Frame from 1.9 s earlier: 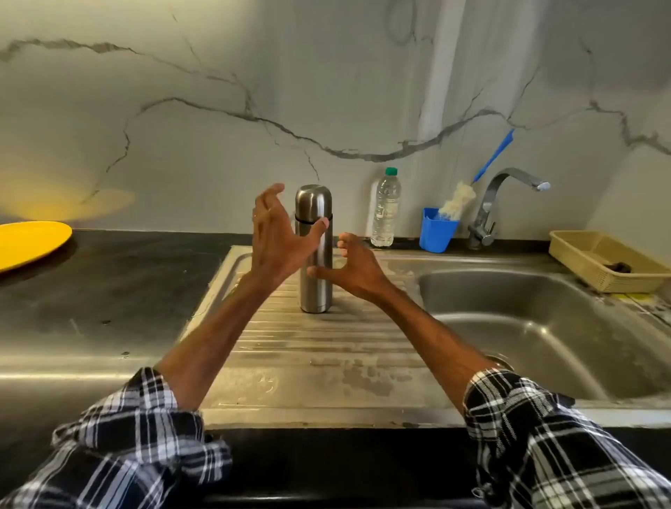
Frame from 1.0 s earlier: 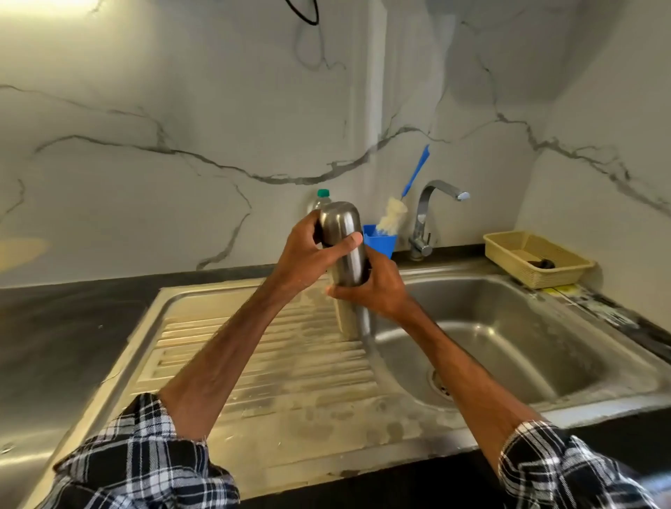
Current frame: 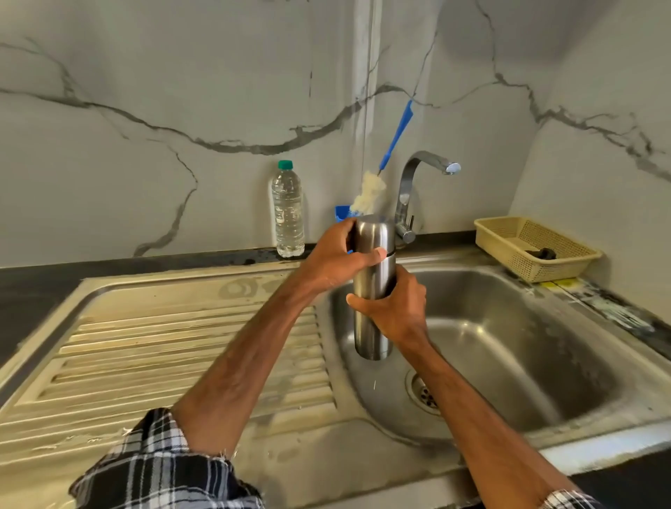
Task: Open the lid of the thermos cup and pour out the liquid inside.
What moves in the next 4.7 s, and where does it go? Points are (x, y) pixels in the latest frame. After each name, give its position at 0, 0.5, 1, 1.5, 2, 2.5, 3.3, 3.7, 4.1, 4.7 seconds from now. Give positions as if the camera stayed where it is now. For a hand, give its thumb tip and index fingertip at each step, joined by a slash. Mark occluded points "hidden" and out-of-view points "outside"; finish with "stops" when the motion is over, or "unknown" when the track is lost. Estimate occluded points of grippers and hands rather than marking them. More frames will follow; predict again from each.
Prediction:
stainless steel thermos body: (373, 304) (367, 311) (365, 309) (368, 306) (366, 312) (355, 314) (356, 317) (359, 310) (361, 309) (363, 306)
steel thermos cup lid: (374, 236) (367, 245) (356, 243) (360, 240) (334, 225) (274, 265) (242, 280) (229, 292) stops
black thermos stopper: hidden hidden hidden hidden (356, 247) (336, 252) (339, 252) (348, 242) (351, 237) (341, 238)
left hand: (386, 255)/(377, 233) (389, 266)/(374, 240) (392, 251)/(344, 237) (396, 248)/(359, 236) (368, 226)/(343, 208) (292, 267)/(271, 248) (265, 286)/(235, 249) (355, 259)/(351, 239) (362, 247)/(356, 232) (375, 234)/(331, 241)
right hand: (347, 299)/(377, 275) (342, 305)/(370, 282) (339, 305)/(369, 279) (342, 307)/(371, 281) (340, 315)/(366, 288) (330, 323)/(353, 286) (330, 325)/(356, 289) (334, 314)/(359, 275) (336, 311)/(360, 277) (338, 304)/(366, 270)

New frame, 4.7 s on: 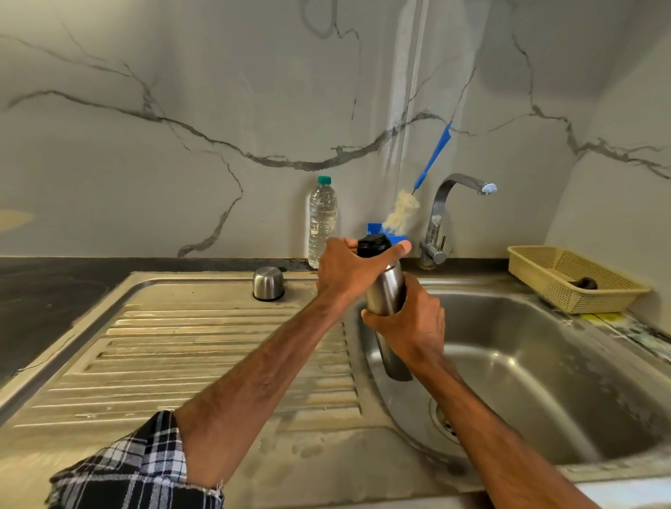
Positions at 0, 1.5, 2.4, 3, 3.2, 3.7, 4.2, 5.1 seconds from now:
black thermos stopper: (373, 246) (388, 246) (376, 246) (362, 247) (380, 249) (376, 249) (374, 252) (307, 281)
left hand: (407, 242)/(362, 249) (402, 251)/(380, 242) (384, 257)/(381, 238) (397, 240)/(349, 254) (382, 261)/(374, 237) (388, 258)/(367, 231) (379, 255)/(370, 240) (313, 289)/(305, 270)

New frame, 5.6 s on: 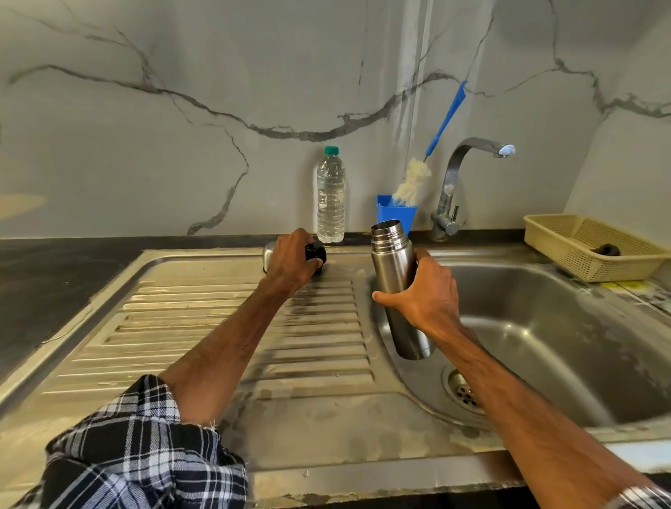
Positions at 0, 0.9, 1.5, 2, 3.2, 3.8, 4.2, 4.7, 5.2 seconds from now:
stainless steel thermos body: (401, 292) (495, 269) (533, 260) (536, 251) (538, 238) (537, 236) (534, 234) (546, 231) (547, 229)
left hand: (320, 261)/(307, 242) (365, 275)/(371, 269) (368, 293)/(369, 287) (368, 296)/(369, 289) (367, 295)/(368, 290) (368, 296)/(368, 289) (366, 294)/(365, 288) (369, 294)/(370, 290) (386, 264)/(390, 262)
right hand: (372, 296)/(407, 261) (468, 288)/(483, 235) (495, 282)/(508, 225) (498, 275)/(509, 219) (497, 260)/(508, 210) (495, 259)/(502, 209) (493, 257)/(499, 207) (503, 253)/(512, 204) (500, 249)/(510, 205)

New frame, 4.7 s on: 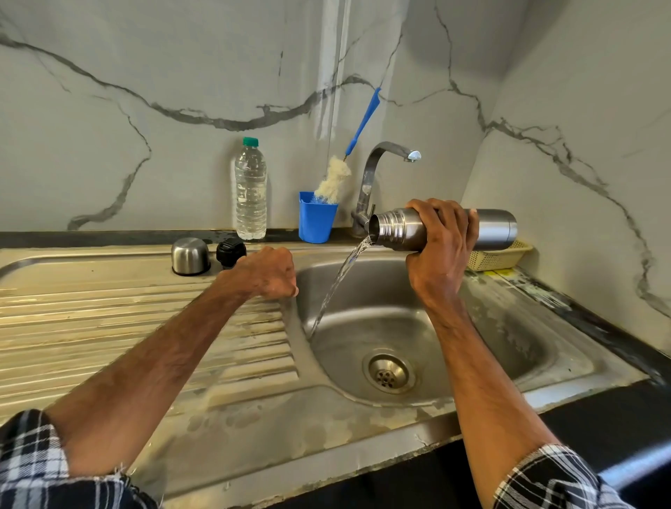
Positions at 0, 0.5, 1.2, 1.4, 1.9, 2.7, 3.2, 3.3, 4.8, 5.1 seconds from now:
stainless steel thermos body: (445, 229) (445, 226) (431, 224) (425, 226) (400, 234) (424, 190) (439, 202) (440, 214) (369, 235) (332, 210)
left hand: (292, 291)/(293, 287) (308, 260)/(313, 258) (318, 245)/(323, 244) (319, 244)/(325, 241) (324, 243)/(328, 239) (320, 242)/(325, 236) (325, 242)/(331, 238) (323, 241)/(329, 239) (327, 247)/(318, 241) (285, 188)/(276, 190)
right hand: (411, 248)/(418, 204) (410, 244)/(416, 205) (398, 243)/(398, 207) (394, 244)/(393, 210) (368, 264)/(362, 231) (398, 237)/(382, 201) (416, 251)/(393, 214) (412, 261)/(393, 224) (399, 224)/(384, 228) (365, 240)/(367, 233)

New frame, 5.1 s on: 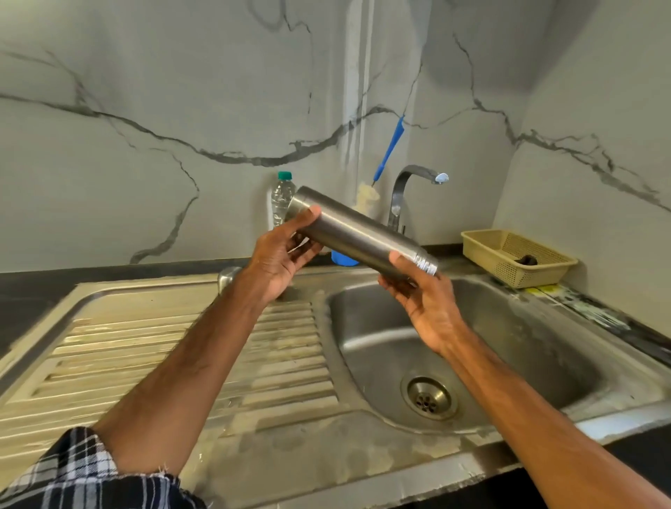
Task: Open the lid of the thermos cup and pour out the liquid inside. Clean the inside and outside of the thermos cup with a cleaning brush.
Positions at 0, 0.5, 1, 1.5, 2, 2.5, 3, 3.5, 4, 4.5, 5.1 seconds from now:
stainless steel thermos body: (361, 234) (345, 239) (331, 238) (307, 218) (304, 215) (299, 214) (300, 207) (281, 186) (245, 186) (230, 198) (259, 215)
blue and white bottle brush: (371, 187) (371, 187) (371, 187) (371, 187) (366, 182) (354, 178) (407, 119) (440, 224) (410, 284) (398, 283) (376, 300)
left hand: (316, 217)/(308, 219) (354, 230)/(339, 228) (335, 234)/(328, 236) (313, 212)/(304, 213) (308, 206)/(300, 212) (303, 206)/(295, 212) (304, 199)/(298, 206) (288, 181)/(281, 184) (259, 182)/(244, 187) (243, 193)/(228, 202) (273, 208)/(259, 216)
right hand: (394, 262)/(396, 254) (350, 296)/(391, 251) (343, 292)/(369, 254) (383, 185)/(367, 162) (379, 173)/(374, 171) (365, 174)/(360, 171) (431, 116)/(425, 112) (452, 226)/(443, 237) (416, 293)/(407, 295) (404, 295)/(399, 288) (376, 305)/(369, 319)

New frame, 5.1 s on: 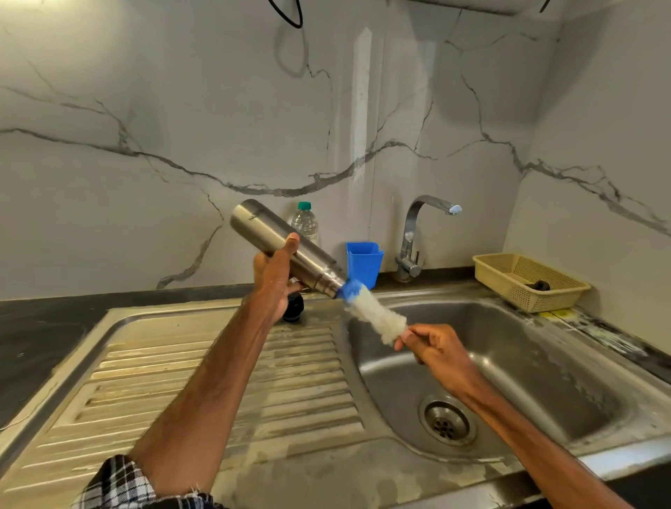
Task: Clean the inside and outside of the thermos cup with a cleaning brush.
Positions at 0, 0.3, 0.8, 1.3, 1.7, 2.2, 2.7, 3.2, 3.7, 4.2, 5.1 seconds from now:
stainless steel thermos body: (287, 248) (312, 252) (311, 257) (312, 259) (338, 255) (331, 274) (348, 281) (312, 280) (329, 285) (329, 290) (333, 286)
blue and white bottle brush: (399, 331) (395, 334) (393, 335) (396, 325) (394, 331) (395, 329) (393, 340) (380, 325) (396, 327) (402, 324) (407, 313)
left hand: (301, 242)/(286, 248) (321, 244)/(308, 253) (322, 251)/(310, 258) (323, 251)/(310, 260) (343, 246)/(334, 253) (341, 268)/(325, 275) (354, 275)/(344, 279) (317, 277)/(309, 278) (340, 286)/(326, 283) (339, 291)/(323, 288) (339, 287)/(329, 281)
right hand: (400, 335)/(393, 349) (402, 337)/(394, 354) (398, 339)/(389, 350) (414, 340)/(403, 341) (398, 336)/(390, 351) (404, 339)/(403, 347) (393, 336)/(382, 355) (403, 342)/(403, 359) (402, 331)/(401, 345) (415, 334)/(409, 328) (422, 318)/(418, 325)

